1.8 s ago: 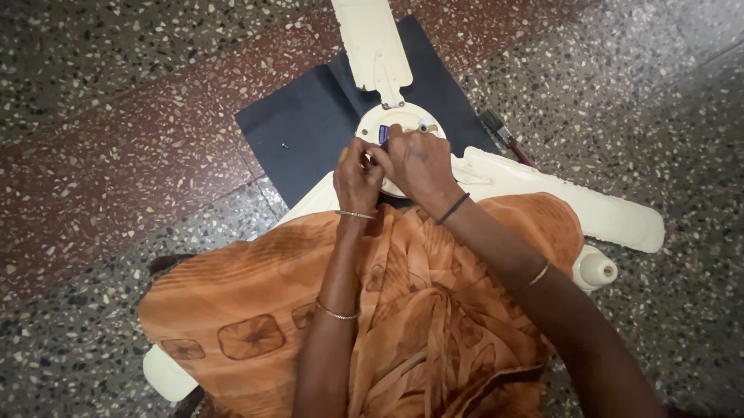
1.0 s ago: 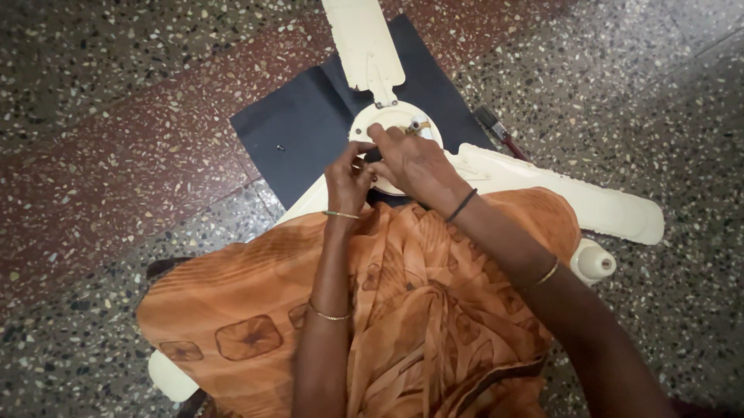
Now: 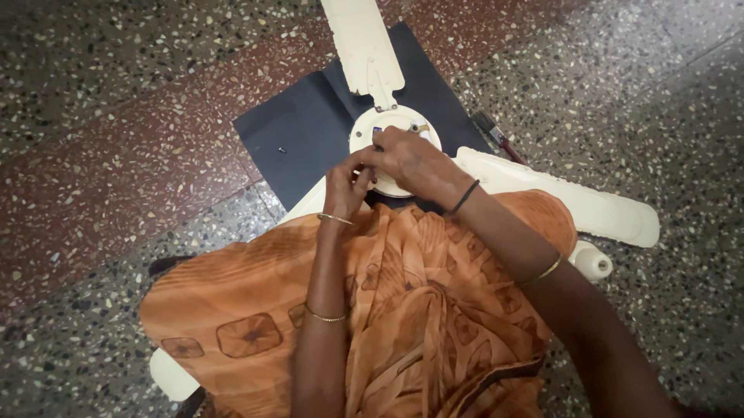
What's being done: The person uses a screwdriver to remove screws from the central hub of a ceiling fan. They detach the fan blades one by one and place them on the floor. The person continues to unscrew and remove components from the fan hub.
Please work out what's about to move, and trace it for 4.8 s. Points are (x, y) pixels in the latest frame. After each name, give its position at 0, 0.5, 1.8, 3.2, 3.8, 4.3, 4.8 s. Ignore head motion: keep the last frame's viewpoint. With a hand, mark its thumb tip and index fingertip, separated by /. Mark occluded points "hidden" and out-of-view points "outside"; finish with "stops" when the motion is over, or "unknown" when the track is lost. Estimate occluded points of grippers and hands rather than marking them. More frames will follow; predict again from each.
black-handled screwdriver: (370, 165) (366, 158) (363, 160) (357, 165) (353, 162) (363, 165) (434, 166)
left hand: (370, 168)/(374, 149) (377, 165)/(366, 155) (371, 168)/(361, 141) (364, 165)/(370, 156) (367, 154)/(350, 153) (351, 174)/(346, 154) (357, 169)/(357, 163)
right hand: (379, 164)/(359, 155) (369, 155)/(376, 141) (377, 160)/(357, 142) (371, 167)/(353, 154) (363, 165)/(349, 147) (387, 159)/(369, 160) (453, 177)/(452, 161)

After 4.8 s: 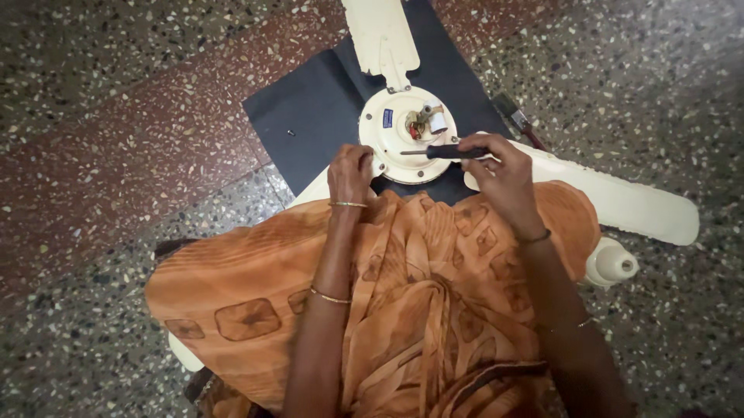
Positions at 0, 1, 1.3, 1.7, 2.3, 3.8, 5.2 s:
black-handled screwdriver: (444, 152) (420, 201) (411, 206) (414, 212) (413, 212) (406, 218) (401, 206)
cream fan blade: (252, 268) (252, 268) (252, 268) (252, 268) (252, 268) (141, 283) (104, 136)
small metal screw: hidden (373, 150) (371, 149) (298, 129) hidden (301, 136) (301, 136)
left hand: (368, 154)/(369, 148) (377, 146)/(369, 143) (374, 144)/(369, 142) (307, 125)/(302, 127) (360, 150)/(331, 128) (229, 155)/(210, 146) (243, 154)/(242, 129)
right hand: (465, 164)/(463, 147) (421, 209)/(423, 195) (412, 214)/(410, 199) (412, 218)/(412, 201) (410, 221)/(412, 203) (413, 226)/(412, 211) (413, 217)/(416, 203)

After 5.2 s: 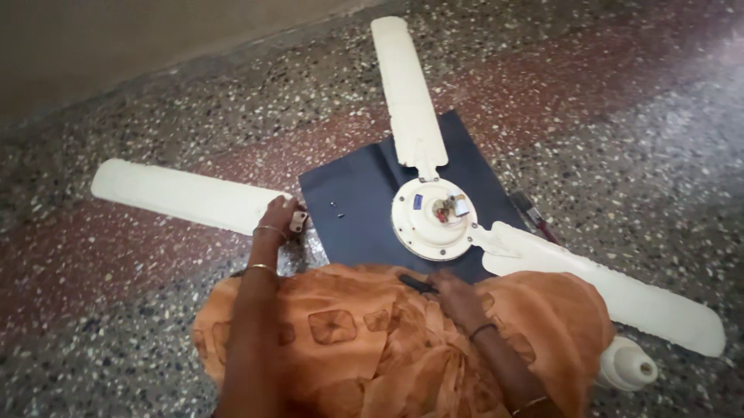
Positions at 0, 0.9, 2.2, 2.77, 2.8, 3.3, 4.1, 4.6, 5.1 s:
black-handled screwdriver: (415, 283) (465, 233) (498, 210) (494, 203) (494, 203) (489, 203) (491, 201) (488, 204) (482, 207)
cream fan blade: (195, 199) (206, 181) stops
left hand: (290, 224)/(294, 204) (394, 274)/(390, 264) (422, 253)/(426, 265) (422, 243)/(427, 246) stops
right hand: (425, 295)/(429, 282) (475, 227)/(481, 217) (526, 180)/(519, 187) (516, 176)/(513, 182) (516, 176)/(513, 182) (508, 177)/(507, 183) (490, 183)/(502, 179) (481, 194)/(503, 186) (472, 209)/(483, 195)

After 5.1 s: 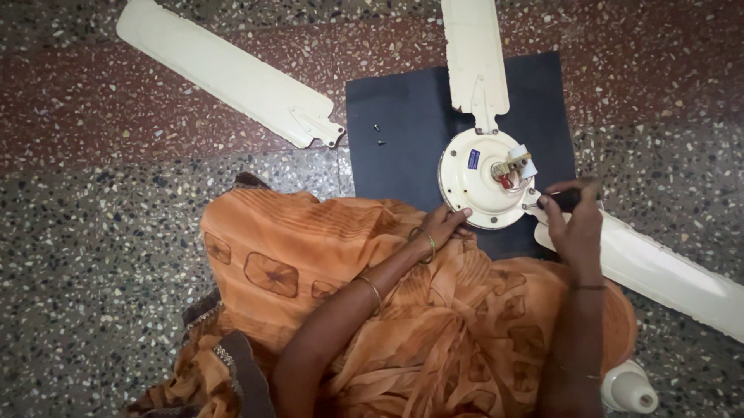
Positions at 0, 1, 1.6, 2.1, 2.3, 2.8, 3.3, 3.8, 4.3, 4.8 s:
right hand: (545, 198)/(567, 187) (556, 199)/(591, 173) (568, 191)/(601, 181) (577, 200)/(604, 180) (574, 198)/(604, 182) (583, 206)/(602, 188) (575, 197)/(594, 182) (581, 200)/(610, 189) (585, 202)/(614, 190) (593, 202)/(613, 189)

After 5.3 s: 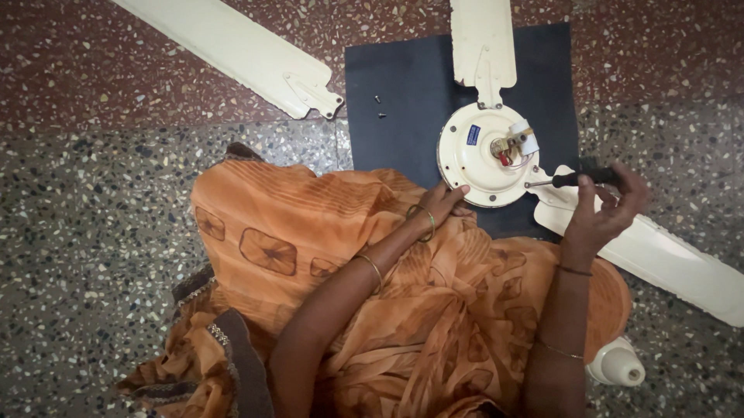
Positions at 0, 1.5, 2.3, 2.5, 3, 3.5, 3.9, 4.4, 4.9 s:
right hand: (586, 181)/(615, 169) (592, 184)/(621, 167) (596, 182)/(622, 170) (601, 184)/(624, 172) (602, 185)/(622, 172) (596, 185)/(626, 173) (588, 182)/(621, 170) (592, 185)/(624, 175) (593, 186)/(620, 172)

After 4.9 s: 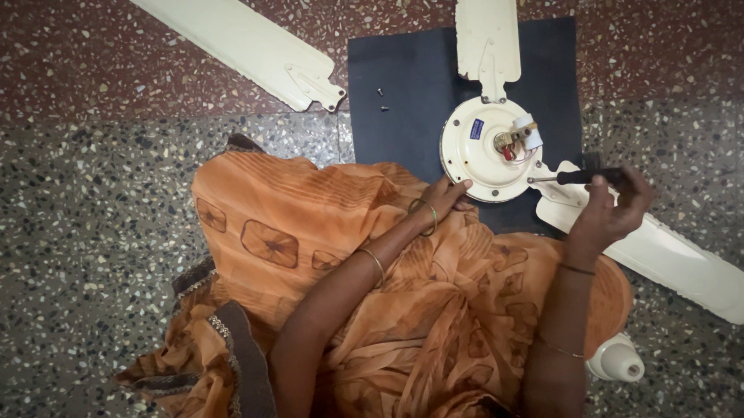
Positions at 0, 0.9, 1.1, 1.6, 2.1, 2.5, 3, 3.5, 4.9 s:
black-handled screwdriver: (578, 176) (579, 178) (579, 178) (583, 178) (582, 180) (580, 177) (581, 180) (583, 180) (602, 191)
right hand: (597, 180)/(626, 167) (593, 180)/(626, 167) (598, 184)/(630, 165) (598, 184)/(632, 159) (596, 181)/(641, 171) (599, 181)/(629, 166) (600, 181)/(628, 168) (601, 181)/(630, 172) (620, 195)/(654, 172)

